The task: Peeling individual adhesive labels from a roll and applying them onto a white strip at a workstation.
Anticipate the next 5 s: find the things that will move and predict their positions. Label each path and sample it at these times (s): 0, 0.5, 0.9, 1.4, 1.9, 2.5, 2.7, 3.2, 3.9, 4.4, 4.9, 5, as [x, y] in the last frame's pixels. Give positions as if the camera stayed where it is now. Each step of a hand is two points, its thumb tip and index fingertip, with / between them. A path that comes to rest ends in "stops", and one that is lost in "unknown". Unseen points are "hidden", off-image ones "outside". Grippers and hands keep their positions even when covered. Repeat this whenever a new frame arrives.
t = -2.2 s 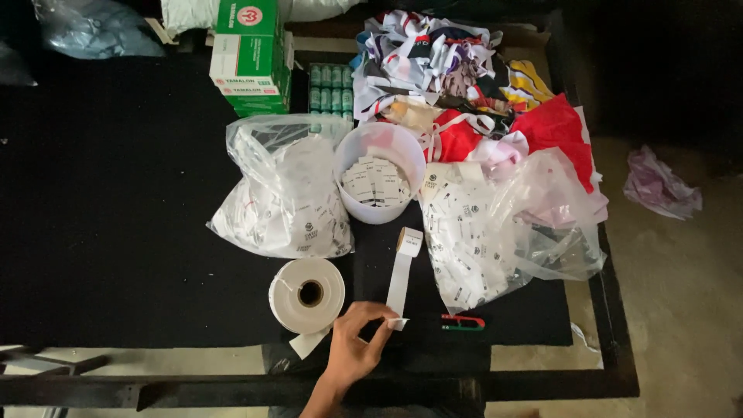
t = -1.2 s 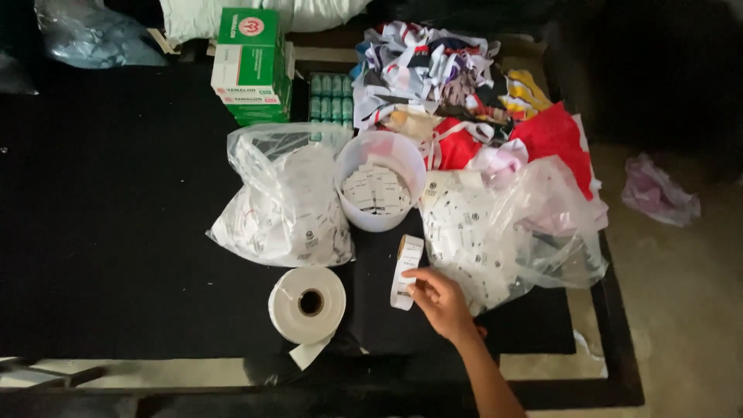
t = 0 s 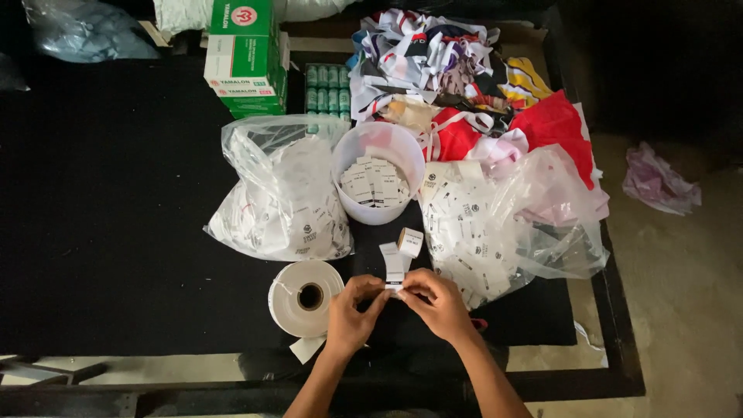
left hand: [390, 295]/[379, 282] [392, 295]/[391, 285] [393, 293]/[391, 282] [394, 294]/[393, 287] [393, 294]/[392, 289] [392, 295]/[392, 291] [390, 295]/[391, 292] [391, 295]/[391, 294] [386, 292]/[387, 290] stops

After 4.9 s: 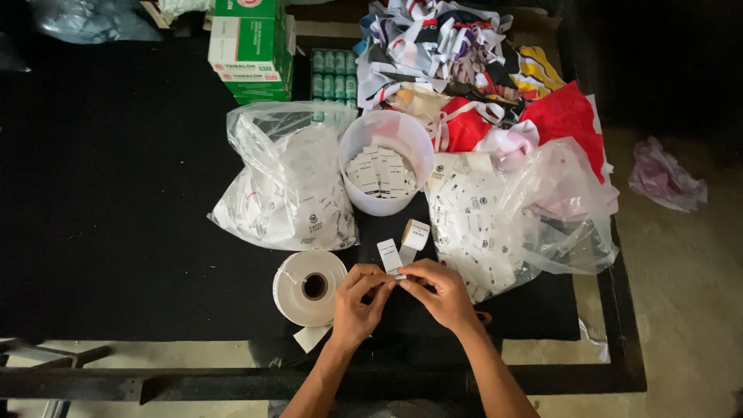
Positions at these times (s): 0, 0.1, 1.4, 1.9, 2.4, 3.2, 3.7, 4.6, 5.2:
red and green thread snips: [484, 317] [484, 317] [484, 317] [484, 317] [484, 317] [462, 312] [428, 288] [429, 279] [426, 282]
right hand: [402, 284]/[397, 271] [402, 284]/[396, 271] [391, 371]/[383, 364] unknown

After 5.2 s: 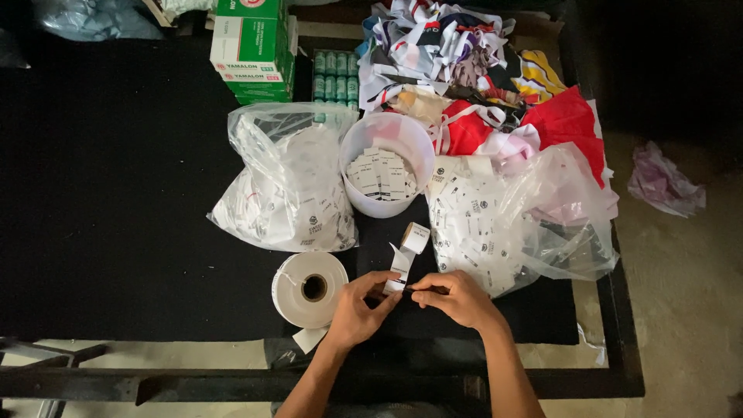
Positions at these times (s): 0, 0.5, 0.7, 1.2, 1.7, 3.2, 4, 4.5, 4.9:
red and green thread snips: [425, 288] [425, 289] [425, 290] [424, 290] [406, 305] [375, 290] stops
left hand: [401, 295]/[401, 276] [400, 295]/[402, 277] [400, 294]/[402, 277] [400, 295]/[401, 279] [404, 310]/[403, 286] [377, 298]/[385, 282] [385, 298]/[389, 296] [391, 303]/[388, 295] [390, 301]/[381, 306]
right hand: [413, 295]/[409, 296] [413, 296]/[408, 294] [413, 296]/[408, 293] [412, 295]/[408, 294] [411, 293]/[409, 286] [401, 300]/[394, 282] [411, 288]/[402, 282] stops

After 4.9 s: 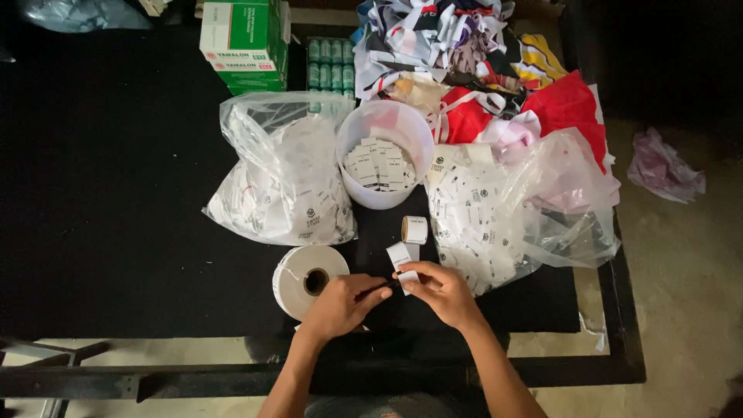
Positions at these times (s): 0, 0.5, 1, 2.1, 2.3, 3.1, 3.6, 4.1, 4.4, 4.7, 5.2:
left hand: [390, 293]/[382, 299] [390, 293]/[390, 283] [391, 290]/[392, 283] [390, 289]/[393, 288] stops

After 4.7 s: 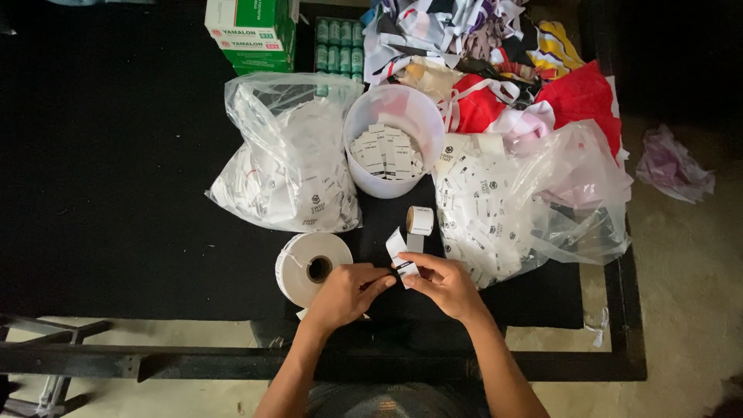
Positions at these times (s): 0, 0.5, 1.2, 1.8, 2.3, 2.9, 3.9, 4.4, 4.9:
left hand: [392, 278]/[396, 279] [393, 277]/[395, 280] [393, 278]/[394, 281] [393, 277]/[390, 286] [394, 278]/[392, 283] [397, 275]/[381, 293] [394, 280]/[391, 286] stops

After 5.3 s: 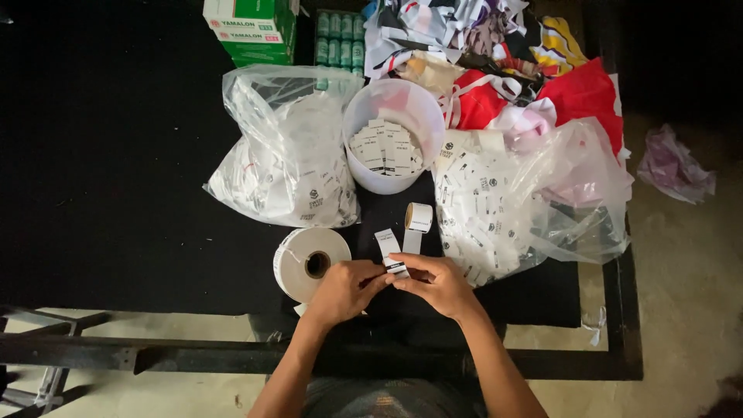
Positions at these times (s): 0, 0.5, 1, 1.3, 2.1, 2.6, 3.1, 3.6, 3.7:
red and green thread snips: [378, 275] [378, 274] [376, 271] [378, 268] [378, 271] [375, 260] [379, 269] [370, 266] [372, 266]
short white label piece: hidden hidden hidden hidden hidden hidden [401, 262] [392, 275] [393, 278]
left hand: [394, 276]/[382, 288] [393, 277]/[390, 282] [390, 275]/[385, 270] [393, 279]/[383, 272] [391, 278]/[384, 271] [387, 265]/[377, 267] [403, 268]/[385, 274] [396, 266]/[376, 271] [396, 265]/[377, 270]
right hand: [398, 285]/[393, 257] [397, 286]/[393, 255] [410, 269]/[398, 248] [405, 274]/[399, 248] [402, 278]/[400, 243] [407, 271]/[401, 249] [410, 266]/[397, 261] stops

